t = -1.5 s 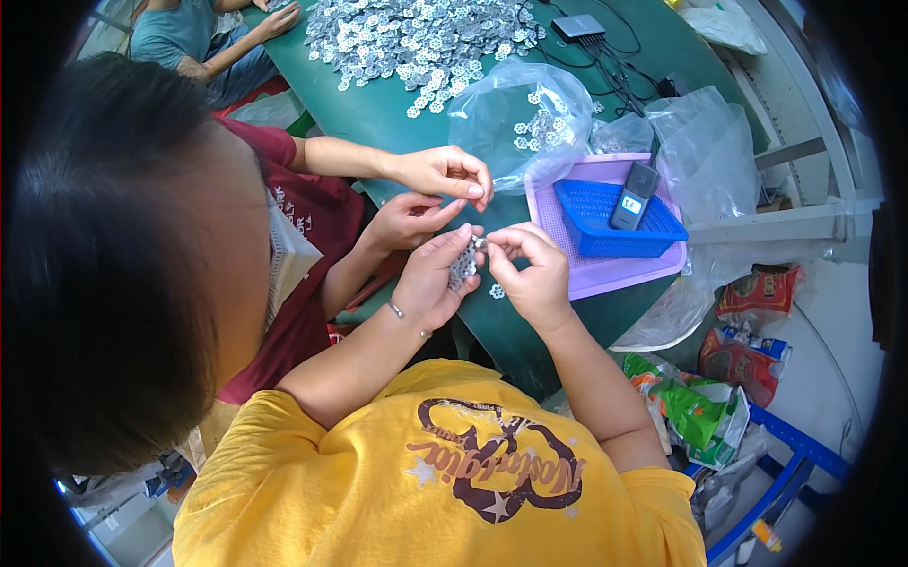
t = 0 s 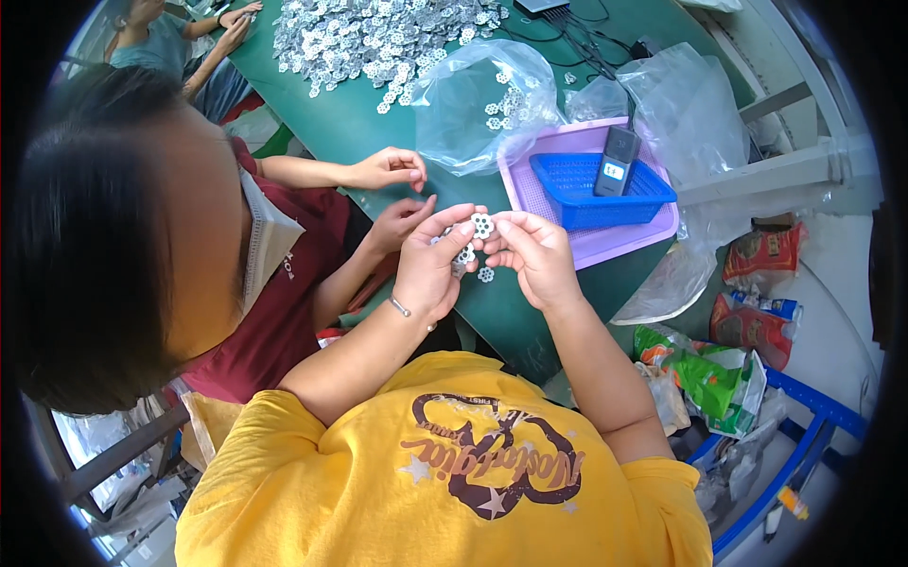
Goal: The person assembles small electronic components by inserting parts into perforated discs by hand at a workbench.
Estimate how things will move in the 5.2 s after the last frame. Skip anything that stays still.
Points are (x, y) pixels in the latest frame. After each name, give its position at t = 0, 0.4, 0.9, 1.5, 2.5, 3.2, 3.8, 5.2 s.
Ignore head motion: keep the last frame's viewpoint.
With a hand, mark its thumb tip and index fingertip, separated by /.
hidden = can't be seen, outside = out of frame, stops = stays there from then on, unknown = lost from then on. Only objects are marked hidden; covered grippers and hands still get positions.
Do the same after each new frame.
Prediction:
bunch of perforated metal discs: (463, 258) (449, 259) (432, 240) (430, 239) (449, 260) (431, 269) (447, 280) (411, 272)
perforated metal disc: (481, 225) (468, 222) (445, 206) (447, 209) (468, 240) (482, 264) hidden hidden
perforated metal disc: hidden hidden hidden hidden hidden hidden (478, 247) (443, 231)
left hand: (469, 222)/(476, 208) (456, 221)/(466, 213) (434, 205)/(441, 196) (427, 208)/(439, 203) (451, 230)/(454, 229) (423, 244)/(440, 238) (451, 240)/(464, 244) (423, 230)/(433, 239)
right hand: (502, 224)/(492, 222) (489, 227)/(488, 212) (452, 206)/(452, 210) (453, 199)/(451, 204) (481, 235)/(477, 228) (492, 276)/(487, 267) (483, 259)/(487, 248) (466, 225)/(453, 217)

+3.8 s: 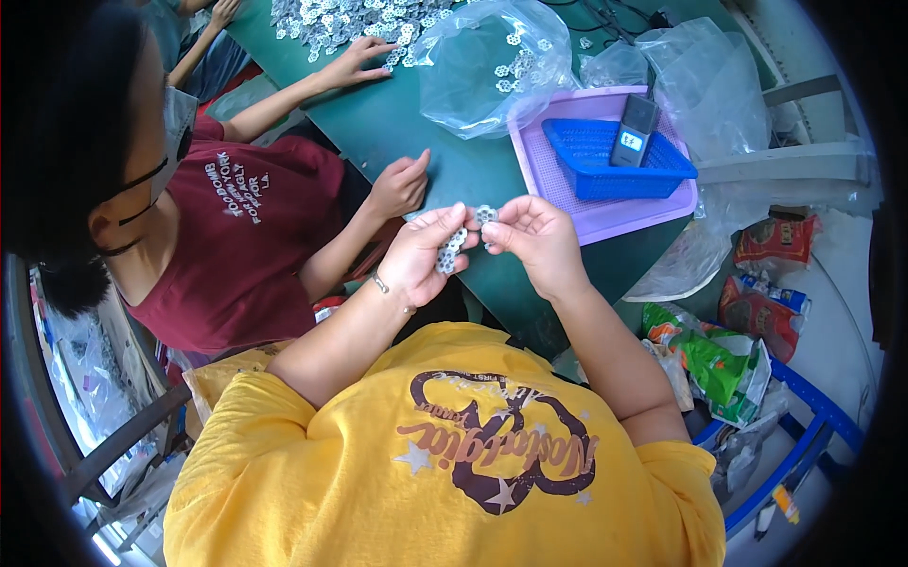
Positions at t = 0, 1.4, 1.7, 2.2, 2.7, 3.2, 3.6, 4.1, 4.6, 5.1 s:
bunch of perforated metal discs: (451, 251) (412, 242) (411, 239) (412, 242) (418, 241) stops
perforated metal disc: (485, 215) (451, 199) (447, 199) (448, 194) (455, 200) (453, 187) (453, 185) (448, 197) (479, 210) (487, 228)
left hand: (456, 208)/(470, 213) (425, 197)/(436, 206) (421, 197)/(429, 206) (429, 199)/(433, 190) (437, 203)/(438, 200) (437, 196)/(438, 189) (437, 192)/(434, 184) (442, 196)/(439, 189) (416, 215)/(424, 199) (402, 207)/(428, 199)
right hand: (490, 229)/(495, 217) (471, 192)/(458, 183) (462, 187)/(450, 190) (462, 206)/(455, 189) (472, 193)/(461, 189) (475, 193)/(471, 182) (472, 195)/(464, 188) (482, 192)/(474, 183) (491, 212)/(491, 208) (498, 234)/(494, 230)

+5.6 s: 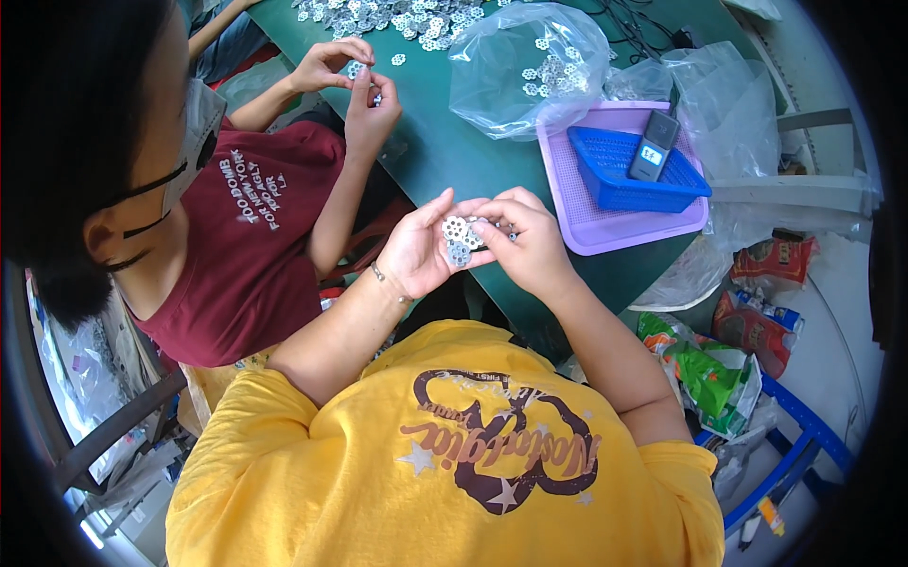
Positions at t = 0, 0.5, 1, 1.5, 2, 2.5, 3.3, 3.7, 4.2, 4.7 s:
bunch of perforated metal discs: (458, 240) (459, 251) (461, 250) (456, 238) (454, 238) (438, 218) (434, 202) stops
perforated metal disc: hidden (497, 214) (499, 215) (500, 212) (489, 196) (462, 173) (447, 157) stops
left hand: (446, 189)/(491, 201) (481, 214)/(490, 215) (479, 205)/(488, 214) (485, 213)/(482, 203) (473, 200)/(480, 189) (448, 177)/(457, 168) (436, 165)/(440, 154) (436, 160)/(435, 140) (436, 162)/(437, 157) (434, 162)/(435, 152)
right hand: (484, 225)/(479, 208) (512, 214)/(504, 204) (517, 220)/(516, 213) (522, 213)/(509, 212) (506, 206)/(496, 204) (477, 178)/(471, 179) (461, 158)/(453, 160) (457, 158)/(449, 160) (457, 157)/(448, 160) (467, 148)/(459, 141)

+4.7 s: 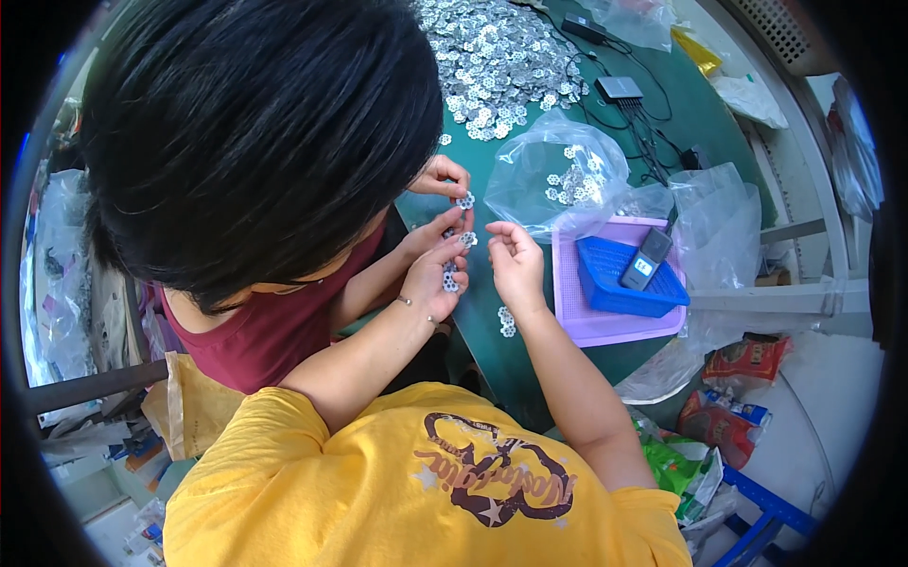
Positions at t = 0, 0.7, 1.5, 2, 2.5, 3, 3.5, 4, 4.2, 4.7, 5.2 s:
bunch of perforated metal discs: (450, 276) (444, 278) (443, 279) (448, 283) (452, 273) (481, 262) (482, 304) (478, 290) (476, 291) (470, 287) (473, 297)
perforated metal disc: hidden hidden hidden hidden hidden (491, 279) (511, 275) stops
left hand: (461, 244)/(462, 236) (454, 242)/(454, 235) (456, 243)/(454, 231) (460, 246)/(462, 237) (458, 246)/(464, 237) (470, 236)/(486, 225) (497, 269)/(502, 275) (503, 280)/(508, 270) (504, 280)/(509, 269) (493, 271)/(498, 267) (494, 273)/(499, 272)
right hand: (491, 239)/(486, 231) (482, 255)/(476, 246) (486, 234)/(484, 225) (475, 243)/(474, 242) (531, 224)/(526, 215) (495, 286)/(498, 271) (524, 284)/(523, 275) (524, 287)/(523, 275) (525, 283)/(518, 277) (522, 292)/(512, 290) (527, 291)/(515, 289)

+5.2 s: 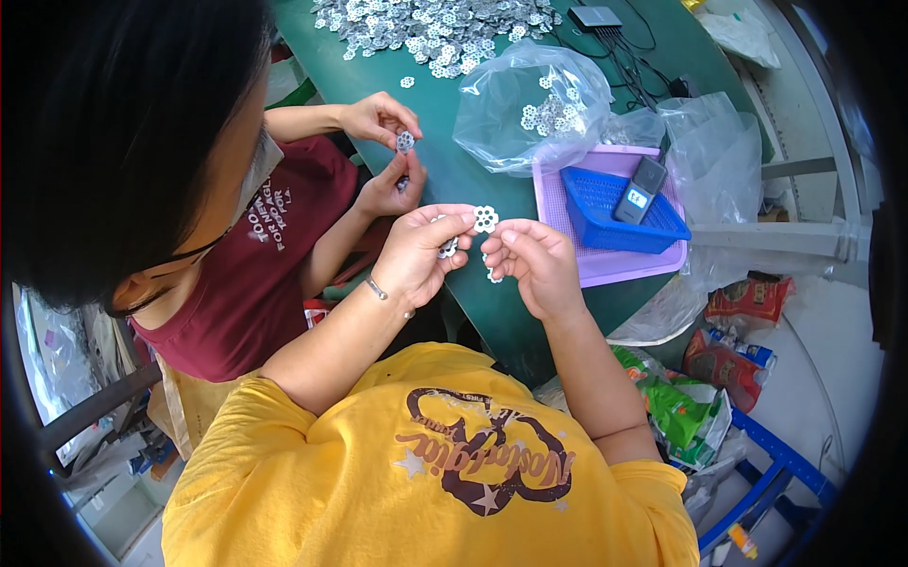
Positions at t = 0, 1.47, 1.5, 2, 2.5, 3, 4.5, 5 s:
bunch of perforated metal discs: (447, 244) (442, 225) (443, 226) (440, 249) (454, 258) (452, 259) (453, 238) (458, 243)
perforated metal disc: (484, 218) (480, 217) (480, 219) (489, 257) hidden hidden hidden hidden
perforated metal disc: (404, 140) (404, 140) (404, 140) (404, 140) (404, 140) (404, 140) (467, 134) (486, 212)
left hand: (467, 214)/(473, 213) (468, 213)/(467, 208) (469, 215)/(468, 209) (436, 225)/(450, 222) (451, 229)/(463, 229) (466, 234)/(471, 237) (454, 215)/(463, 214) (466, 211)/(477, 212)
right hand: (508, 232)/(493, 230) (500, 215)/(494, 205) (501, 214)/(494, 205) (500, 263)/(497, 260) (475, 261)/(473, 248) (486, 241)/(483, 234) (478, 145)/(472, 125) (493, 231)/(508, 177)

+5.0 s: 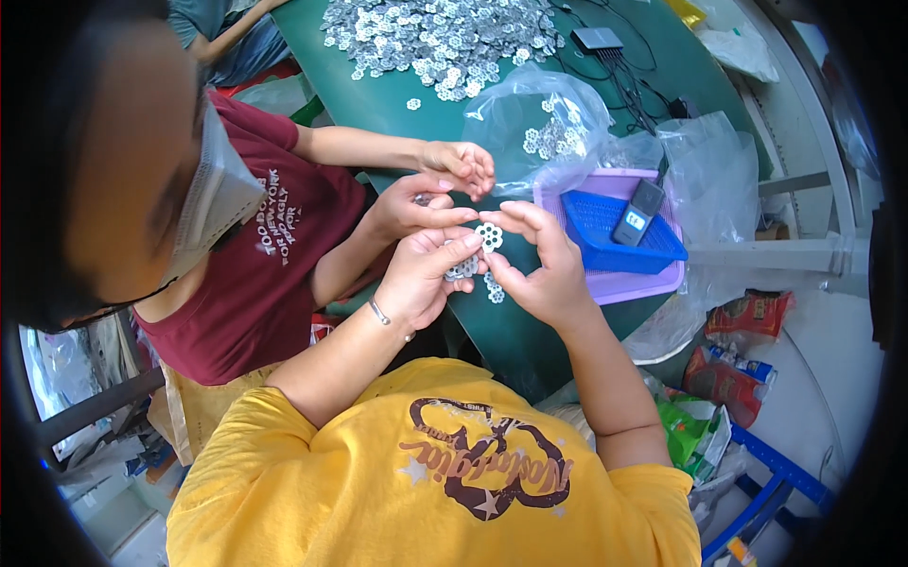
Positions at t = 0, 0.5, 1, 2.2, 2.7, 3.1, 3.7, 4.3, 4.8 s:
bunch of perforated metal discs: (461, 265) (469, 276) (460, 277) (450, 261) (442, 260) (445, 252) (467, 278) stops
perforated metal disc: (488, 237) (500, 256) (488, 248) (483, 247) (474, 221) hidden hidden hidden hidden
left hand: (470, 235)/(479, 236) (490, 254)/(495, 261) (477, 247)/(480, 258) (466, 238)/(472, 228) (454, 239)/(456, 224) (450, 239)/(454, 223) (472, 248)/(483, 246) (483, 244)/(490, 246) (478, 244)/(488, 249)
right hand: (495, 255)/(510, 204) (514, 276)/(515, 263) (501, 255)/(495, 255) (496, 249)/(487, 239) (493, 220)/(486, 211) (526, 176)/(534, 148) (508, 248)/(503, 239) (521, 246)/(512, 250) (516, 249)/(507, 255)

